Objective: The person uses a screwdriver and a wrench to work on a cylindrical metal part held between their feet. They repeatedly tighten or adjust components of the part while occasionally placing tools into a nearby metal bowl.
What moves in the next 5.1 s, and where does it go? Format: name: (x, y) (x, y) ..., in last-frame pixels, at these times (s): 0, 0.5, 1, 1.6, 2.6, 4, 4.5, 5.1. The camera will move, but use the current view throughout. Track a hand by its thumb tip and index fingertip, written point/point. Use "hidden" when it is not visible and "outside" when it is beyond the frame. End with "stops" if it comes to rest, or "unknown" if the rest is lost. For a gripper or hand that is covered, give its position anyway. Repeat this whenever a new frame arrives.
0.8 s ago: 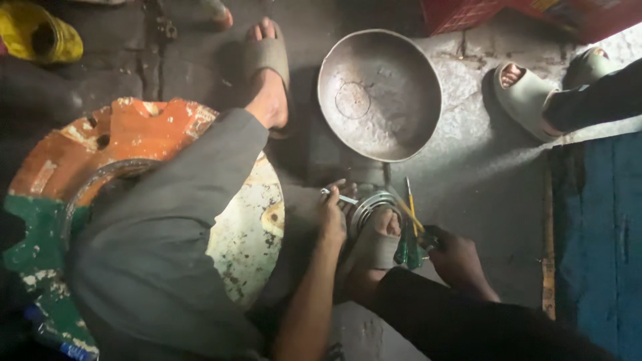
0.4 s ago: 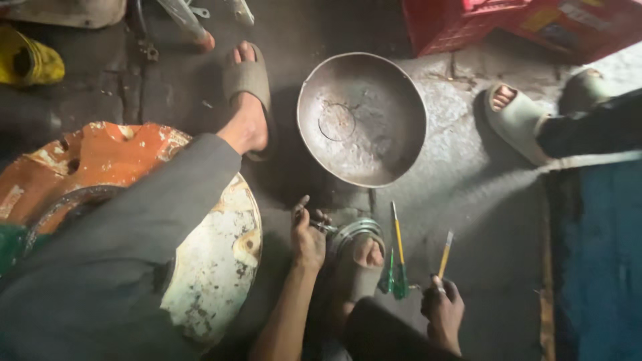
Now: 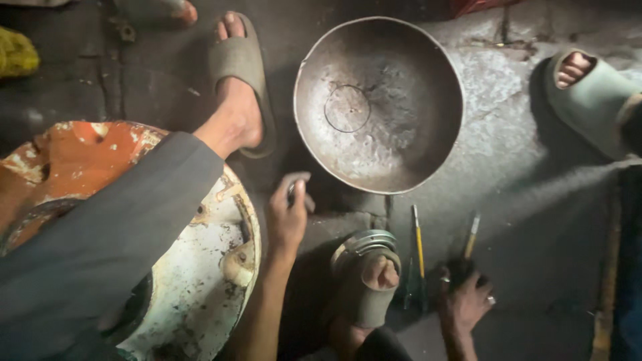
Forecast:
small silver wrench: (292, 193) (311, 147) (326, 110) (316, 106) (311, 188) (336, 203) (343, 213) (333, 204)
left hand: (298, 187)/(305, 181) (360, 93)/(356, 100) (371, 94)/(362, 91) (329, 100)/(319, 95) (326, 200)/(341, 181) (361, 214)/(362, 208) (367, 212)/(369, 213) (356, 214)/(358, 211)
right hand: (443, 272)/(468, 264) (418, 153)/(413, 129) (386, 97)/(381, 89) (375, 101)/(370, 85) (370, 192)/(372, 163) (380, 238)/(374, 214) (376, 232)/(383, 211) (380, 249)/(373, 217)

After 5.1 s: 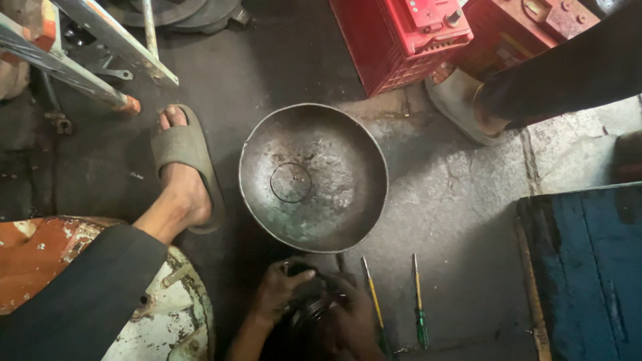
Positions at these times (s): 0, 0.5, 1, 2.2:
small silver wrench: (287, 270) (301, 273) stops
left hand: (310, 276)/(311, 273) (318, 290)/(323, 286) (319, 294)/(324, 289) (318, 297)/(323, 291)
right hand: (337, 308)/(325, 277) (352, 297)/(348, 286) (351, 297)/(349, 291) (364, 307)/(362, 298)

